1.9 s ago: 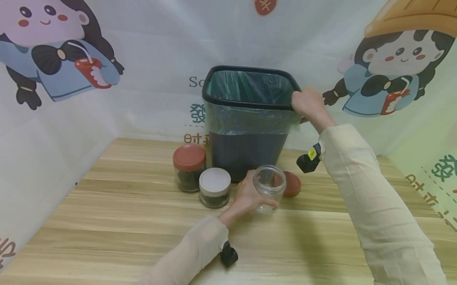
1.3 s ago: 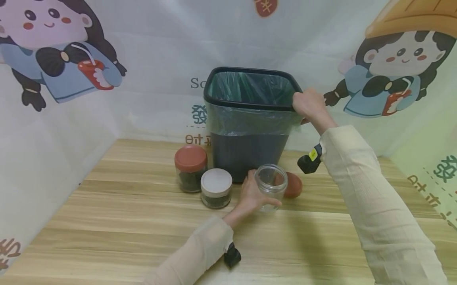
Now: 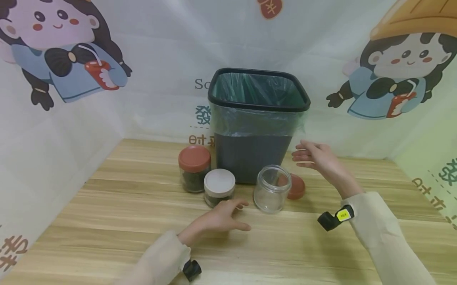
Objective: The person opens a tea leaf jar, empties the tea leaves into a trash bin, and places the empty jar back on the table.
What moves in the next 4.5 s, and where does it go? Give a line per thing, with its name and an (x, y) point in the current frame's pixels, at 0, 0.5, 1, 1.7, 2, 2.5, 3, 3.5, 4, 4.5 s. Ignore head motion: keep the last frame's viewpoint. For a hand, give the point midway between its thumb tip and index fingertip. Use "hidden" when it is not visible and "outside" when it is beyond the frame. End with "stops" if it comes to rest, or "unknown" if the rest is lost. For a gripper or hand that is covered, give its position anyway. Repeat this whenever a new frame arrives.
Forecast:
short clear tea jar: (219, 194) (219, 194) (219, 194) (219, 196) (223, 202) (230, 209) (232, 215) stops
white jar lid: (219, 181) (219, 181) (219, 181) (219, 183) (223, 188) (230, 195) (232, 204) stops
left hand: (242, 210) (219, 204) (204, 192) (208, 187) (213, 190) (219, 198) (227, 205) (228, 206) stops
right hand: (288, 144) (266, 160) (231, 173) (218, 180) (222, 185) (225, 191) (225, 200) stops

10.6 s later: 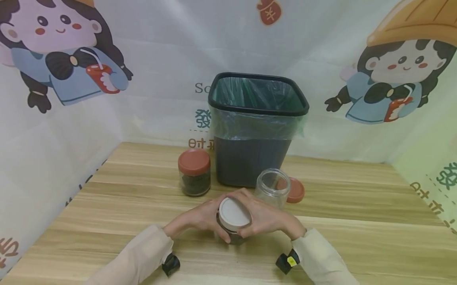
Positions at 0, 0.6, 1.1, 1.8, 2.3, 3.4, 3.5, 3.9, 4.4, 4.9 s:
short clear tea jar: (233, 225) (233, 223) (233, 224) (233, 224) (234, 225) (236, 220) (236, 220) (236, 219) (236, 218) (228, 205)
white jar lid: (234, 214) (233, 213) (234, 212) (233, 209) (235, 207) (297, 226) (296, 223) (295, 215) stops
left hand: (229, 211) (228, 210) (228, 211) (229, 211) (230, 213) (229, 215) (229, 215) (229, 215) (229, 214) (222, 202)
right hand: (227, 208) (222, 211) (225, 207) (225, 204) (226, 203) (283, 219) (283, 217) (282, 209) (282, 207) (289, 191)

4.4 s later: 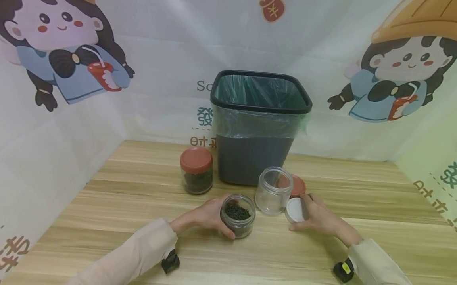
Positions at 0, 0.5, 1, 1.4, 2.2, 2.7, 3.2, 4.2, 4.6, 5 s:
short clear tea jar: (238, 216) (230, 204) (218, 176) (193, 141) (193, 79) (206, 63) (217, 58) (228, 54) (230, 52) (234, 51)
left hand: (231, 212) (224, 201) (217, 174) (194, 139) (193, 82) (204, 68) (214, 64) (223, 55) (230, 51) (236, 51)
right hand: (284, 205) (291, 190) (301, 148) (305, 114) (288, 101) (289, 106) stops

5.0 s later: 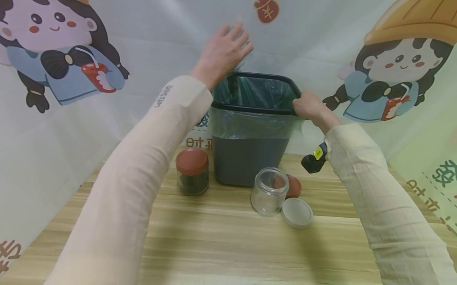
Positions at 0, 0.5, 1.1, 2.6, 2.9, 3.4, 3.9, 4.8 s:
short clear tea jar: (229, 51) (234, 50) (235, 53) (233, 64) (232, 66) (235, 61) (234, 68) (209, 58)
left hand: (231, 52) (238, 50) (232, 57) (224, 72) (224, 73) (233, 64) (238, 64) (207, 67)

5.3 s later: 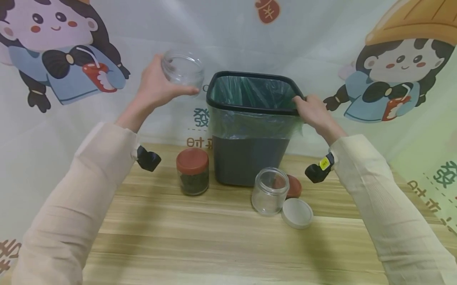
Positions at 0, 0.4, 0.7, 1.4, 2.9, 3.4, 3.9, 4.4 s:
short clear tea jar: (183, 72) (177, 98) (182, 128) (225, 174) (231, 195) (233, 195) (238, 196) (237, 196)
left hand: (183, 77) (180, 101) (184, 126) (221, 172) (226, 192) stops

